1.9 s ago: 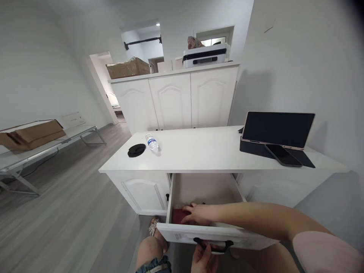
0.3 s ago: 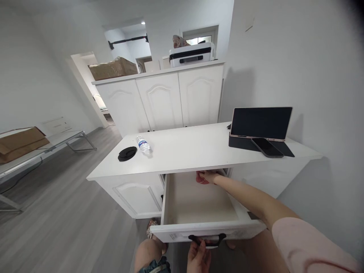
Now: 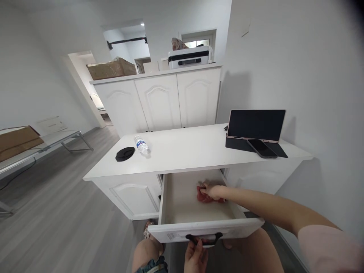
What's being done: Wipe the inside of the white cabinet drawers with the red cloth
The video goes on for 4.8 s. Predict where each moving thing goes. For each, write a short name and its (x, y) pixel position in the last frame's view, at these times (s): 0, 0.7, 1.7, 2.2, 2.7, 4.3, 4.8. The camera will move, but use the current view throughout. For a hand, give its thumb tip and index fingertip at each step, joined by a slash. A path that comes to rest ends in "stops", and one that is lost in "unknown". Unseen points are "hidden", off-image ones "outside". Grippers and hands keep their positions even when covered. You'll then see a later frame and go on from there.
red patterned cloth: hidden (194, 213) (208, 201) (187, 200) (191, 199) hidden (204, 197)
white drawer with black handle: (199, 209) (198, 209) (195, 193) stops
left hand: (201, 238)/(198, 242) (201, 239)/(198, 241) (196, 207)/(194, 210) unknown

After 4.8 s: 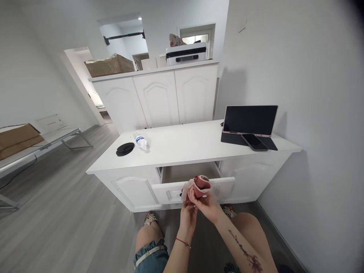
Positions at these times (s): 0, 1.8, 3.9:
red patterned cloth: (198, 187) hidden (212, 206)
white drawer with black handle: (192, 183) (190, 173) (190, 173)
left hand: (195, 202)/(188, 193) (189, 173)/(185, 178) (192, 214)/(188, 210)

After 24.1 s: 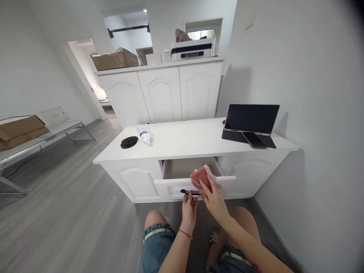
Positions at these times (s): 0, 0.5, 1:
red patterned cloth: (202, 178) (163, 185) (187, 186)
right hand: (204, 192)/(199, 179) (168, 196)/(157, 190) (187, 197)/(178, 193)

